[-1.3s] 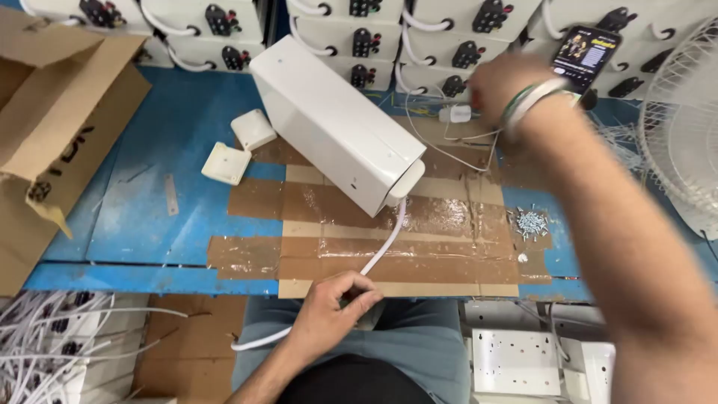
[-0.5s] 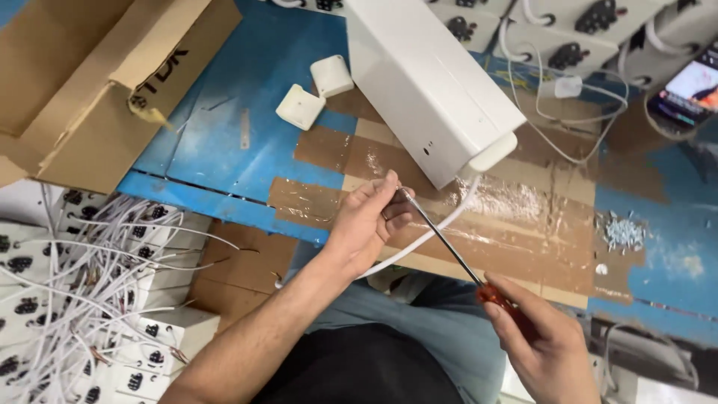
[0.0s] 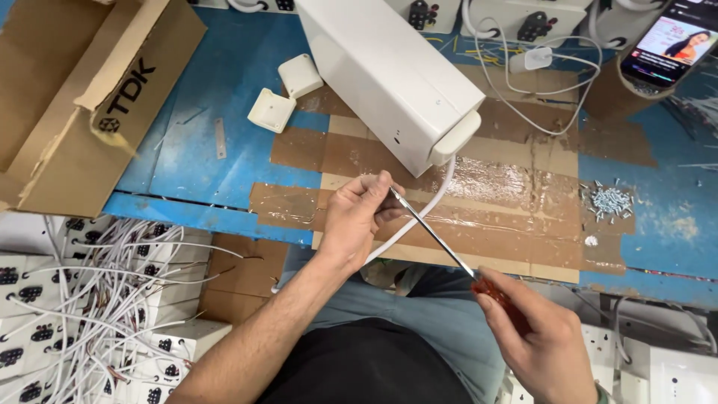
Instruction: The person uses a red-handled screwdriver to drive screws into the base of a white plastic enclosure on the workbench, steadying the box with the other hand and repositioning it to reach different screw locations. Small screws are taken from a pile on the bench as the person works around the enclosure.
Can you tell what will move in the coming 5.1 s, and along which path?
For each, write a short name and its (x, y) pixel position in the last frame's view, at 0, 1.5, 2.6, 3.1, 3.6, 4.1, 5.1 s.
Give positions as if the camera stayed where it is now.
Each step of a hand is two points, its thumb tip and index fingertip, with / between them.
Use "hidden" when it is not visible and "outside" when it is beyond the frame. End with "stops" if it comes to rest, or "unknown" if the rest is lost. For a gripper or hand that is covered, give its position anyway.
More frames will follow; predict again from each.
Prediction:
red-handled screwdriver: (469, 273) (500, 244) (506, 241) (515, 236) (534, 214) (493, 226) (508, 215)
white enclosure with attached cable: (387, 76) (374, 87) (375, 83) (375, 51) (366, 50) (362, 54) (348, 51)
left hand: (381, 178)/(389, 189) (433, 150)/(443, 146) (477, 275)/(464, 268) (484, 105)/(482, 88) (491, 102)/(481, 77) (468, 105)/(465, 90) (458, 105)/(455, 85)
right hand: (484, 300)/(490, 268) (506, 271)/(514, 246) (544, 263)/(539, 276) (529, 273)/(532, 256) (555, 241)/(554, 222) (521, 244)/(515, 249) (526, 227)/(518, 225)

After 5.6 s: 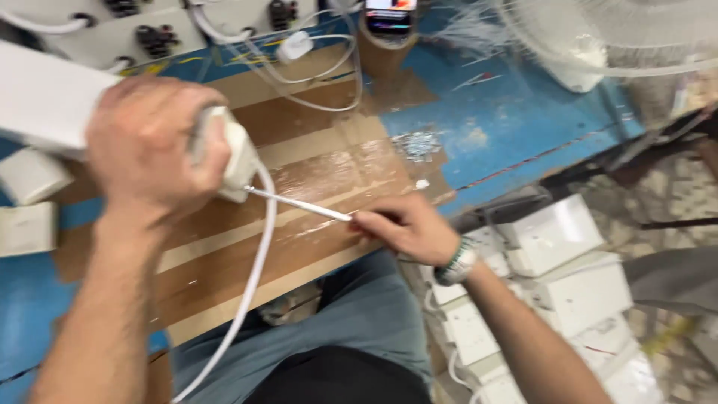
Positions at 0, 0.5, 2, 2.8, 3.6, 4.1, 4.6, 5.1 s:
red-handled screwdriver: (337, 215) (354, 208) (351, 210) (342, 217) (375, 210) (363, 177) stops
white enclosure with attached cable: (90, 118) (84, 104) (97, 108) (103, 103) (100, 104) (115, 112) (121, 118) (90, 109)
left hand: (207, 123)/(209, 116) (234, 124)/(216, 99) (214, 115)/(210, 100) (222, 119)/(217, 104) (214, 117)/(217, 107) (216, 126)/(220, 113) (219, 133)/(220, 122) (213, 134)/(213, 110)
right hand: (361, 217)/(357, 209) (384, 216)/(378, 212) (375, 232)/(375, 218) (362, 237)/(365, 214) (400, 227)/(395, 215) (381, 194)/(382, 164) (391, 183)/(388, 179) (393, 181)/(388, 188)

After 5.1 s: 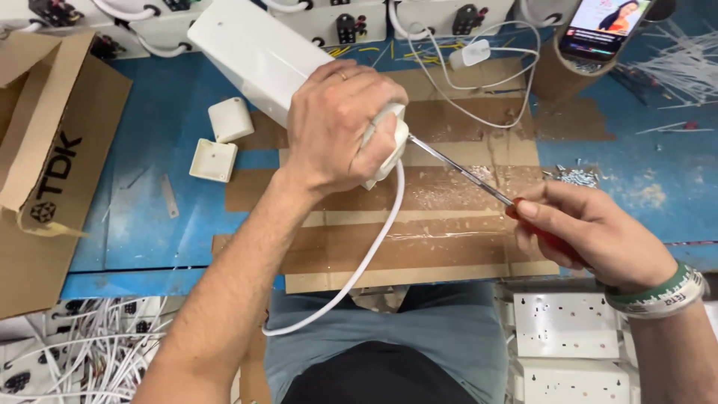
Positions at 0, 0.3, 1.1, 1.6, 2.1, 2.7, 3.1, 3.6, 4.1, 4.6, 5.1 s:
red-handled screwdriver: (501, 198) (493, 202) (500, 195) (505, 193) (498, 195) (456, 229) (458, 232) (463, 232) (463, 226) (464, 231) (466, 233)
left hand: (391, 126)/(394, 104) (389, 127)/(389, 108) (386, 125)/(386, 106) (390, 122)/(390, 104) (385, 115)/(388, 103) (383, 107)/(384, 98) (383, 111)/(386, 99) stops
right hand: (530, 209)/(520, 215) (516, 219)/(505, 214) (525, 207)/(515, 212) (527, 210)/(517, 204) (524, 218)/(512, 206) (468, 248)/(480, 229) (469, 265)/(478, 231) (481, 245)/(471, 246) (480, 250)/(485, 228) (481, 250)/(478, 238) (493, 236)/(478, 247)

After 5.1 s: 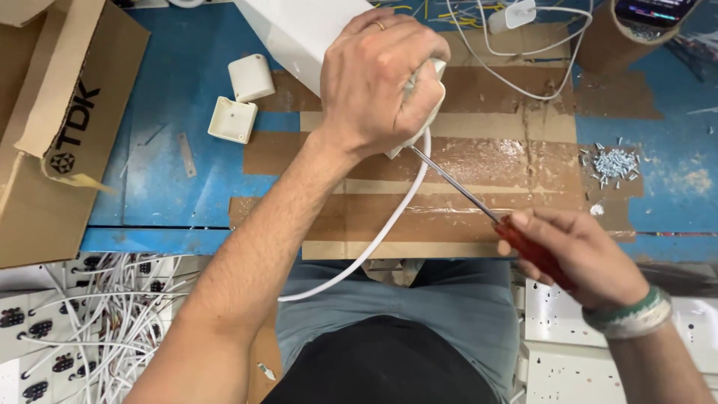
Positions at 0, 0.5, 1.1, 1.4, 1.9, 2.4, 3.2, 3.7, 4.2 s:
red-handled screwdriver: (492, 217) (488, 213) (488, 212) (487, 210) (476, 208) (460, 213) (455, 216) (455, 214) (445, 212)
white enclosure with attached cable: (330, 47) (324, 49) (326, 46) (318, 43) (312, 51) (329, 61) (329, 61) (328, 60) (323, 58)
left hand: (428, 75)/(429, 65) (428, 73)/(432, 62) (428, 71)/(431, 61) (428, 78)/(431, 66) (377, 82)/(382, 64) (411, 151)/(428, 158) (399, 149)/(424, 150) (378, 122)/(399, 119) (372, 121)/(398, 117)
right hand: (523, 221)/(504, 232) (506, 247)/(510, 229) (514, 224)/(500, 228) (504, 233)/(504, 221) (498, 217)/(487, 227) (469, 239)/(478, 213) (465, 248)/(478, 219) (475, 238)/(472, 216) (453, 236)/(460, 208)

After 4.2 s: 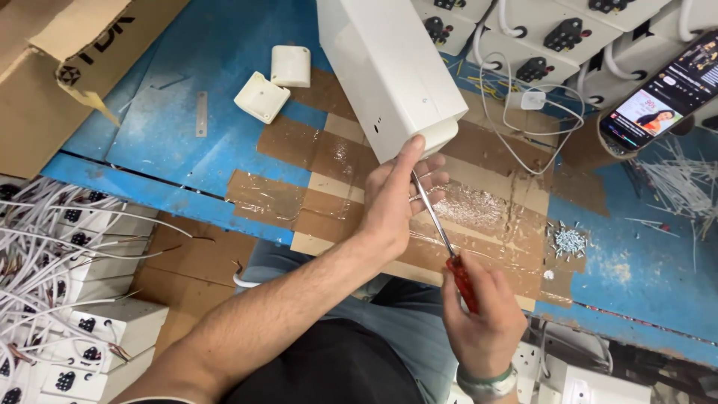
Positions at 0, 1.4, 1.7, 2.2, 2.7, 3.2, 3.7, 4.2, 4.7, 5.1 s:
red-handled screwdriver: (450, 249) (446, 242) (442, 241) (437, 244) (453, 239) (459, 240) (460, 233) (463, 240) (458, 239) (457, 236)
white enclosure with attached cable: (386, 70) (382, 65) (381, 62) (378, 64) (394, 64) (391, 65) (385, 57) stops
left hand: (415, 144)/(430, 148) (409, 137)/(426, 142) (408, 135)/(424, 140) (406, 136)/(424, 139) (412, 133)/(429, 139) (412, 130)/(429, 135) (411, 127)/(422, 131) stops
right hand: (450, 273)/(465, 250) (444, 270)/(451, 246) (466, 270)/(460, 247) (453, 271)/(440, 252) (453, 269)/(466, 240) (458, 268)/(473, 241) (465, 266)/(473, 237) (480, 266)/(480, 245) (485, 268)/(464, 255) (479, 271)/(465, 255)

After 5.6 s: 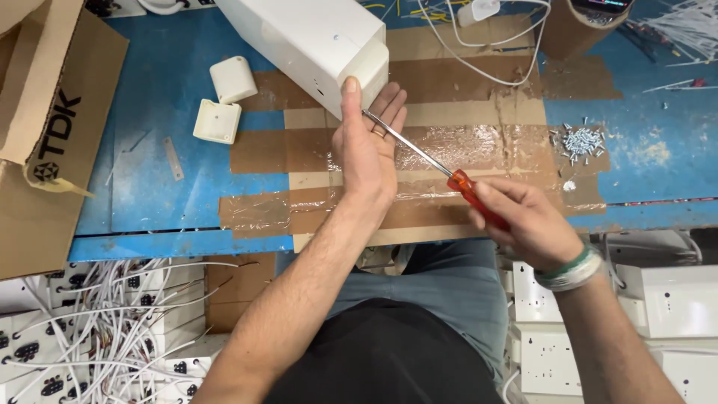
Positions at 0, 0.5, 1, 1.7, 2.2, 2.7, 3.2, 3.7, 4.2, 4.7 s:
red-handled screwdriver: (443, 169) (447, 173) (463, 179) (439, 175) (434, 175) (424, 182) (434, 179) (438, 178) stops
white enclosure with attached cable: (301, 30) (307, 30) (317, 39) (300, 53) (292, 54) (293, 58) (294, 58) (307, 58) stops
left hand: (349, 89)/(371, 86) (355, 91)/(376, 87) (358, 121)/(379, 110) (359, 78)/(357, 76) (357, 84)/(356, 78) (354, 90)/(354, 82) (357, 89)/(355, 84) (361, 86)/(371, 97) (367, 86)/(374, 95) (366, 83)/(371, 87)
right hand: (484, 194)/(466, 187) (472, 196)/(463, 191) (476, 204)/(485, 183) (478, 185)/(455, 176) (456, 188)/(452, 175) (444, 197)/(442, 182) (473, 186)/(451, 180) (459, 196)/(452, 181) (479, 192)/(462, 182) (468, 202)/(463, 182)

